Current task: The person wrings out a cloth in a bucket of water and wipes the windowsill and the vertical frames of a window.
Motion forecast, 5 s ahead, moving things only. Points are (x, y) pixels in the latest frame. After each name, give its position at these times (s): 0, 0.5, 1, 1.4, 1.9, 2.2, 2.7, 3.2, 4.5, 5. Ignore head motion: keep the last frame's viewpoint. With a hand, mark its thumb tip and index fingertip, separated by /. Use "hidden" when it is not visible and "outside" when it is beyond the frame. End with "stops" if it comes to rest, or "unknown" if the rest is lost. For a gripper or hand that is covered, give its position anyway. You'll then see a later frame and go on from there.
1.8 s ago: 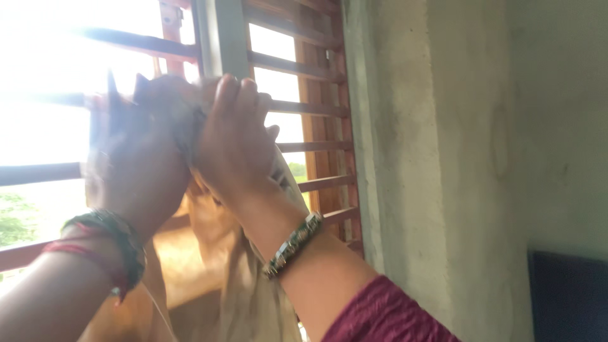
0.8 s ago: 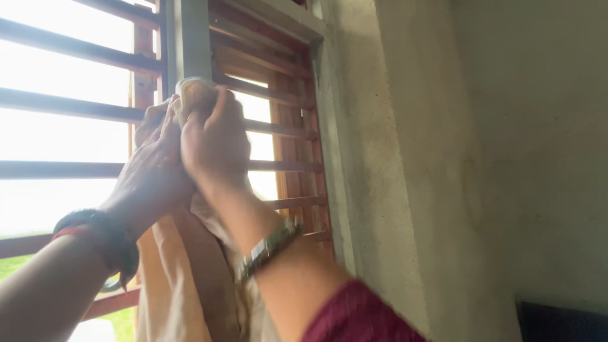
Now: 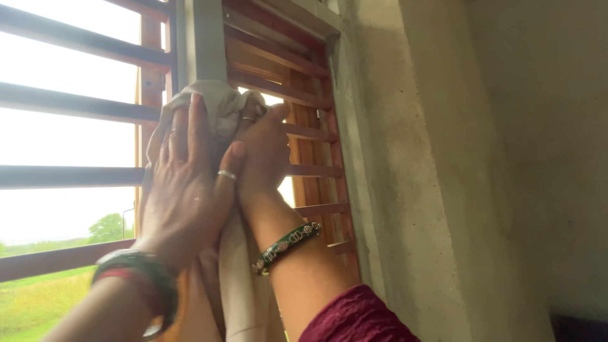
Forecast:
off-white cleaning cloth: (223, 219) (199, 246) (215, 258) (205, 262) (202, 262) (199, 266) (219, 328) (219, 300) outside outside
left hand: (232, 147)/(185, 92) (205, 118)/(199, 94) (222, 153)/(207, 100) (246, 173)/(184, 106) (252, 189)/(179, 129) (261, 180)/(181, 123) (267, 269)/(241, 195) (257, 209)/(207, 140) outside/(212, 323) outside
right hand: (241, 110)/(272, 113) (171, 168)/(237, 118) (212, 179)/(234, 134) (182, 200)/(219, 167) (192, 209)/(208, 184) (185, 255)/(210, 223) (232, 262)/(221, 250) (238, 207)/(198, 198) outside/(233, 341) outside

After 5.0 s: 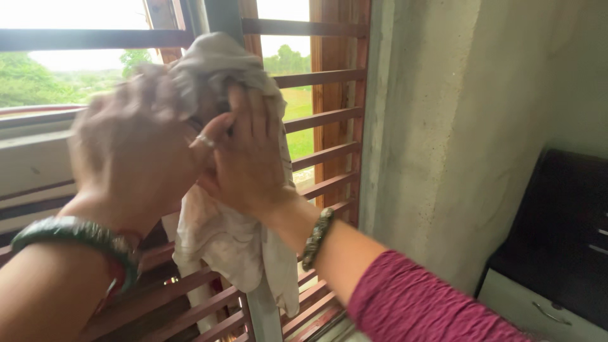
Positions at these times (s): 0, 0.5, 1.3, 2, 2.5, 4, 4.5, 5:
off-white cleaning cloth: (219, 181) (230, 187) (170, 188) outside outside (148, 205) outside outside
left hand: (215, 123)/(161, 79) (171, 146)/(114, 88) (91, 163)/(78, 134) outside unknown
right hand: (187, 158)/(213, 106) (149, 154)/(122, 68) (129, 182)/(97, 107) unknown

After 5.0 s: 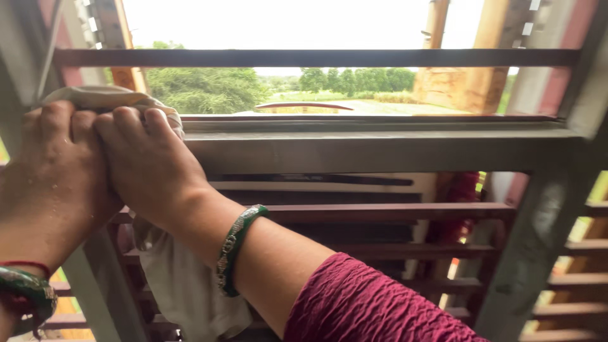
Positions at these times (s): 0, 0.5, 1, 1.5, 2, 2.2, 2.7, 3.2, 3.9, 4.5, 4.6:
off-white cleaning cloth: (157, 209) (288, 214) (497, 205) (559, 152) (581, 162) (582, 156) (584, 153) (580, 123) (562, 172) (536, 261) (530, 288)
left hand: (120, 170)/(87, 128) (274, 172)/(253, 126) (474, 153)/(473, 121) (574, 26)/(571, 24) outside (583, 77)/outside (563, 92)/outside (590, 77)/outside (565, 112)/outside (534, 235)/(569, 184) (516, 263)/(541, 214)
right hand: (120, 167)/(116, 135) (280, 159)/(274, 131) (496, 167)/(500, 121) outside (570, 71)/outside (572, 74)/outside (581, 76)/outside (578, 78)/outside (577, 104)/outside (536, 237)/(576, 179) (526, 253)/(545, 206)

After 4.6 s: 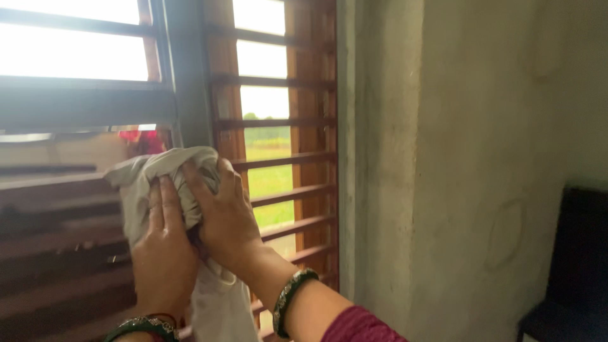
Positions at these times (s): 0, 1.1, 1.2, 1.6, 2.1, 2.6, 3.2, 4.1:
off-white cleaning cloth: (195, 237) (183, 302) (185, 303) outside outside outside (135, 305) (175, 256)
left hand: (178, 218)/(167, 162) (183, 302)/(180, 254) (181, 305)/(177, 265) outside/(186, 331) outside outside/(101, 329) (63, 248)/(67, 176) (198, 250)/(169, 200)
right hand: (204, 211)/(186, 160) (195, 257)/(205, 233) (196, 265)/(205, 242) (195, 335)/(210, 310) outside/(214, 318) (217, 340)/(207, 328) (188, 180)/(177, 136) (180, 209)/(226, 173)

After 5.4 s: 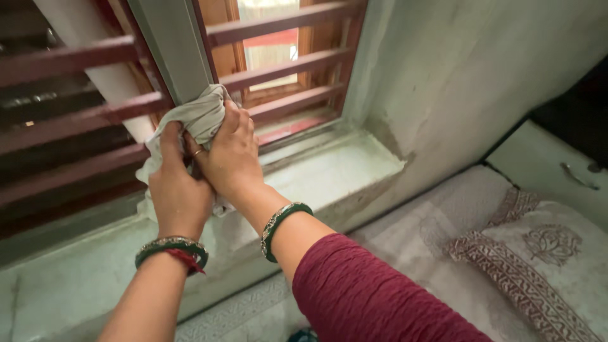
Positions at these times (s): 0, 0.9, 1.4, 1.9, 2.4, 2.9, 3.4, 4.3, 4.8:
off-white cleaning cloth: (190, 147) (154, 82) outside outside (174, 83) (210, 161) (211, 159) outside outside
left hand: (200, 151)/(176, 122) outside unknown
right hand: (186, 139)/(231, 97) outside unknown

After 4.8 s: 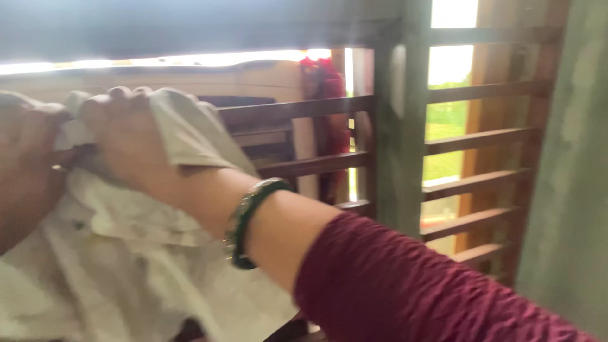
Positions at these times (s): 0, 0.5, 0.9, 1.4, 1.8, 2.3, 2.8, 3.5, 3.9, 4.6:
off-white cleaning cloth: (123, 228) outside outside outside (38, 245) (292, 219) (298, 248) (30, 294) outside (44, 308)
right hand: (77, 153)/(86, 110) outside outside outside (30, 143)/(9, 98) (290, 152)/(286, 90) (311, 176)/(305, 147) (18, 201)/(12, 184) outside (70, 258)/(28, 208)

